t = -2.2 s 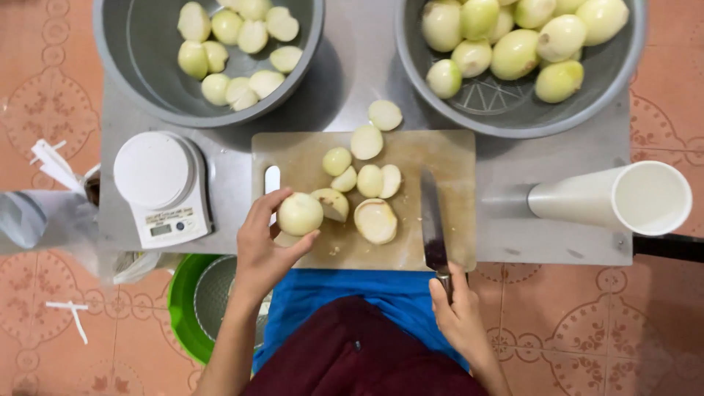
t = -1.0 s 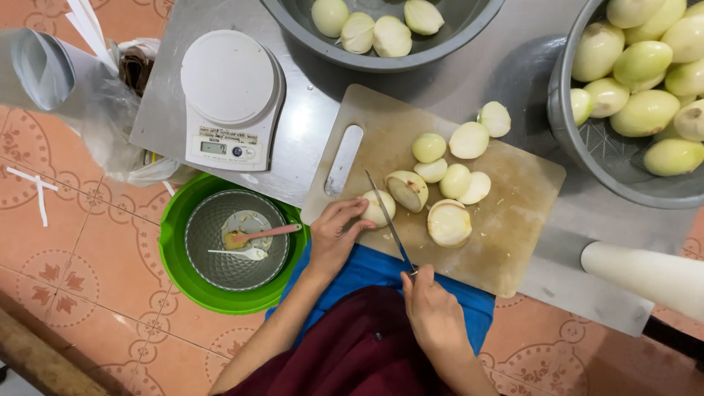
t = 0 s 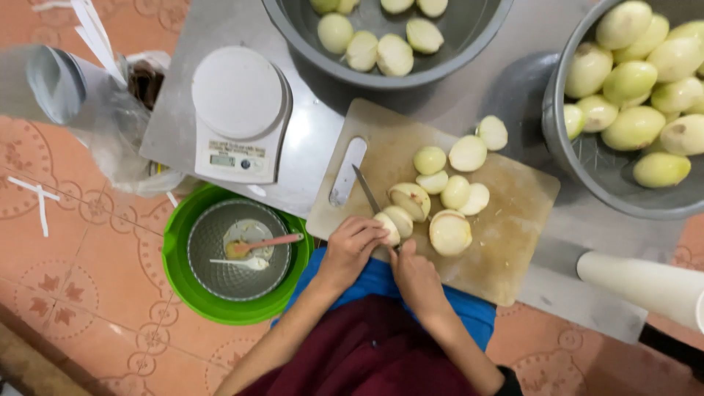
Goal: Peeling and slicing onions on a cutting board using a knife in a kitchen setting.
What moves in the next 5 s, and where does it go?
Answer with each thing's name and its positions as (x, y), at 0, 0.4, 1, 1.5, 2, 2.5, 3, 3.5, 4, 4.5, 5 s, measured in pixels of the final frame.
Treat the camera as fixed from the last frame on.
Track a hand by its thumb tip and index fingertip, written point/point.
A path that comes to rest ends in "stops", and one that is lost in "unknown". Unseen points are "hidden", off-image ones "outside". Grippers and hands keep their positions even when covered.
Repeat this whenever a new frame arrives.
kitchen knife: (380, 217) (382, 222) (376, 243) (181, 329) (178, 320) (180, 309) (146, 327) (162, 331) (165, 326) (168, 295) (249, 257)
peeled pale onion piece: (386, 229) (372, 222) (271, 247) (192, 303) (190, 296) (196, 298) (165, 317) (178, 310) (178, 315) (165, 323) (245, 192)
left hand: (387, 237)/(386, 231) (385, 235)/(368, 206) (266, 246)/(269, 220) (204, 309)/(184, 279) (198, 310)/(175, 281) (206, 308)/(190, 292) (155, 321)/(157, 299) (165, 308)/(180, 290) (167, 311)/(183, 306) (144, 325)/(159, 314) (245, 209)/(226, 185)
right hand: (390, 252)/(408, 256) (388, 249)/(406, 259) (376, 271)/(360, 250) (199, 340)/(185, 299) (196, 329)/(185, 292) (196, 318)/(188, 283) (148, 330)/(176, 353) (182, 335)/(162, 312) (178, 329)/(163, 304) (178, 305)/(180, 284) (245, 268)/(242, 268)

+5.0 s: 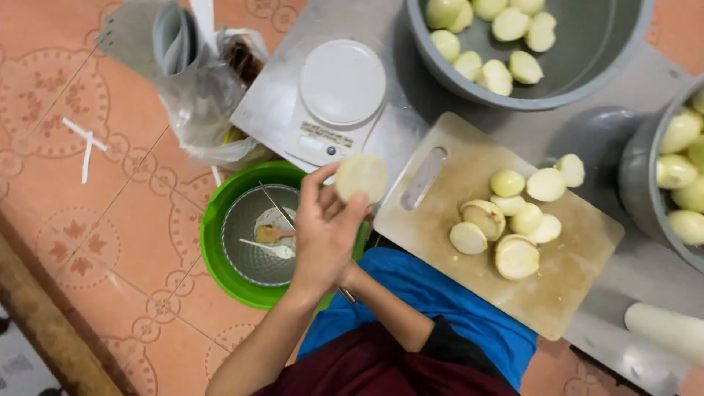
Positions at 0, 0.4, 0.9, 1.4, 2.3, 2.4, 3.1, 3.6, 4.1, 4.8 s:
kitchen knife: (308, 244) (376, 257) (542, 324) (411, 271) (267, 294) (258, 305) (263, 308) (267, 266) (255, 239) (448, 278)
peeled pale onion piece: (361, 179) (539, 62) hidden hidden hidden hidden hidden hidden hidden hidden
peeled pale onion half: (468, 238) (468, 238) (464, 244) (370, 252) (255, 282) (256, 284) (273, 287) (245, 288) (287, 206) (465, 75)
left hand: (362, 195)/(341, 169) (537, 118)/(523, 84) (466, 261)/(471, 226) (385, 262)/(376, 229) (232, 300)/(211, 270) (221, 296)/(235, 271) (231, 292)/(259, 277) (204, 301)/(213, 286) (285, 214)/(266, 192) (447, 193)/(465, 195)
right hand: (304, 254)/(298, 253) (369, 255)/(356, 251) (545, 328)/(510, 328) (417, 294)/(417, 255) (267, 310)/(259, 272) (274, 322)/(258, 286) (275, 324)/(265, 294) (267, 277)/(266, 250) (256, 270)/(261, 242) (443, 285)/(428, 284)

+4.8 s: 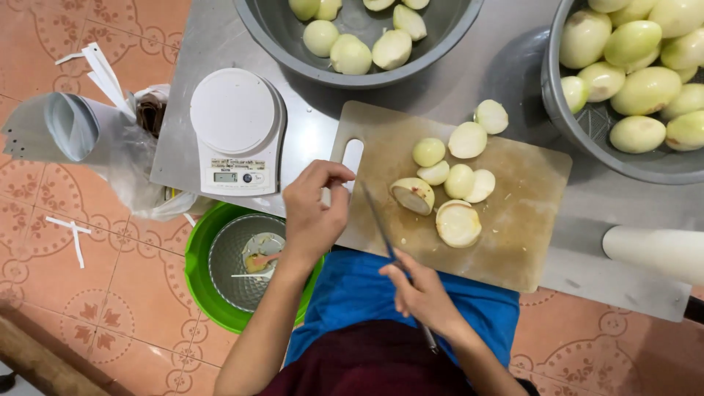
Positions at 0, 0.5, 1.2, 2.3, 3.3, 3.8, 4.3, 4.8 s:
kitchen knife: (394, 259) (458, 263) (277, 286) (249, 289) (254, 322) (211, 299) (179, 310) (237, 280)
onion half with brown-edged layers: (412, 196) (404, 205) (248, 272) (218, 297) (208, 300) (186, 315) (177, 328) (184, 326)
left hand: (335, 183)/(351, 180) (410, 216)/(397, 194) (250, 284)/(244, 251) (239, 297)/(200, 284) (193, 293)/(224, 272) (165, 307)/(186, 296) (151, 318)/(172, 301) (169, 330)/(171, 324)
right hand: (388, 268)/(378, 269) (463, 270)/(436, 274) (285, 310)/(291, 247) (251, 285)/(260, 327) (265, 341)/(256, 287) (218, 308)/(234, 330) (189, 327)/(181, 297) (226, 294)/(224, 278)

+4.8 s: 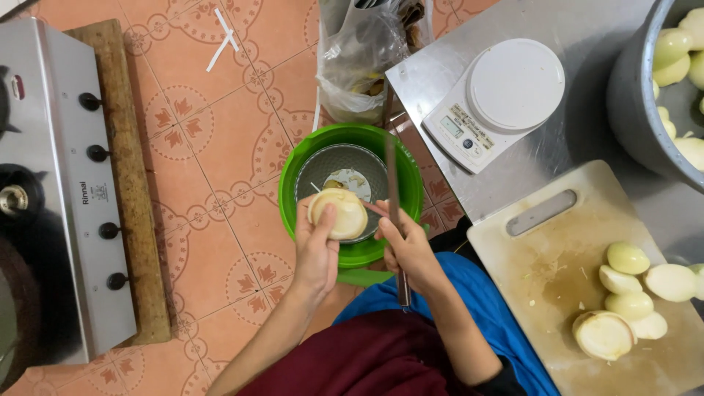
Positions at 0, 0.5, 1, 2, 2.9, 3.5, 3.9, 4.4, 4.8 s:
kitchen knife: (396, 215) (569, 283) (664, 374) (603, 290) (606, 293) (580, 286) (558, 279) (542, 294) (522, 285)
onion half with brown-edged layers: (338, 213) (530, 281) (634, 367) (566, 292) (583, 283) (579, 289) (575, 281) (551, 235) (562, 230)
left hand: (328, 207)/(323, 201) (520, 286)/(533, 253) (631, 359)/(659, 343) (553, 267)/(584, 267) (561, 282)/(619, 269) (593, 287)/(594, 276) (607, 305)/(607, 280) (544, 229)/(544, 212) (555, 231)/(547, 202)
right hand: (386, 220)/(380, 202) (524, 283)/(523, 278) (630, 372)/(595, 374) (566, 298)/(575, 277) (562, 288)/(577, 285) (585, 297)/(549, 286) (578, 284)/(533, 269) (542, 328)/(541, 297) (513, 321)/(526, 299)

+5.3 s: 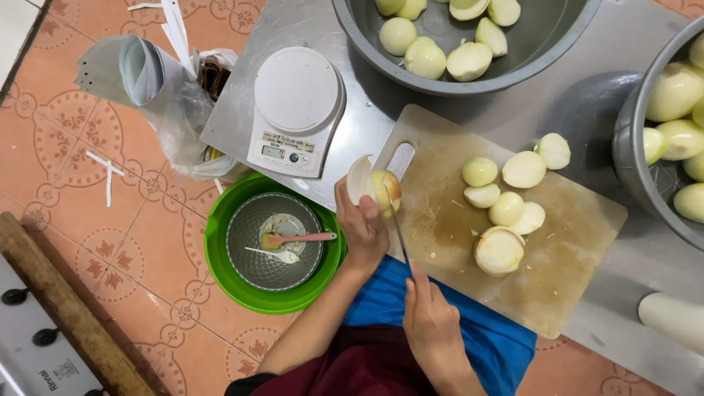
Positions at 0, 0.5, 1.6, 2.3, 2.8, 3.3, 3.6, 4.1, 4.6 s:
kitchen knife: (404, 251) (404, 244) (411, 221) (441, 220) (438, 213) (454, 211) (453, 208) (446, 214) (464, 218)
onion half with brown-edged layers: (381, 191) (386, 191) (388, 193) (406, 227) (404, 224) (398, 229) (390, 228) (398, 228) (395, 238)
left hand: (363, 196)/(360, 170) (369, 194)/(366, 173) (366, 174)/(374, 185) (395, 201)/(397, 215) (401, 200)/(394, 216) (388, 201)/(393, 218) (381, 203)/(389, 215) (432, 248)/(408, 220) (398, 234)/(409, 234)
right hand: (409, 285)/(412, 263) (406, 273)/(407, 280) (419, 246)/(421, 219) (411, 235)/(424, 223) (423, 224)/(425, 227) (429, 222)/(425, 221) (430, 219)/(425, 213) (425, 218)/(421, 227) (440, 220)/(433, 224)

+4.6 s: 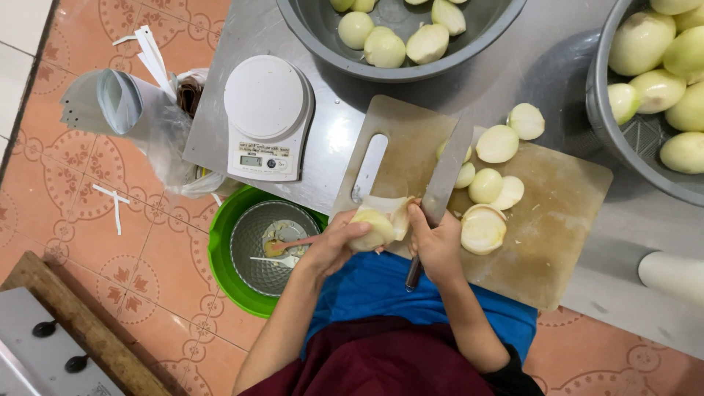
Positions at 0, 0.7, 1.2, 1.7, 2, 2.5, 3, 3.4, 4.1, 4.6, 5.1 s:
kitchen knife: (437, 200) (396, 215) (296, 248) (373, 239) (410, 238) (448, 246) (463, 244) (470, 240) (461, 233) stops
onion half with brown-edged layers: (372, 229) (268, 232) (226, 263) (332, 253) (365, 259) (405, 264) (417, 258) (423, 257) (414, 250) stops
left hand: (372, 225)/(385, 223) (246, 250)/(283, 211) (231, 293)/(213, 238) (319, 279)/(309, 246) (360, 289)/(344, 244) (383, 289)/(382, 245) (389, 267)/(405, 230) (396, 260)/(405, 232) (390, 247)/(404, 226) (392, 247)/(414, 231) (384, 239)/(402, 229)
right hand: (414, 205)/(408, 211) (375, 228)/(376, 225) (275, 265)/(278, 259) (365, 229)/(357, 241) (384, 257)/(383, 244) (415, 255)/(416, 257) (419, 255)/(426, 245) (423, 254)/(431, 253) (412, 258)/(422, 230) (419, 249)/(426, 246) (409, 261)/(422, 229)

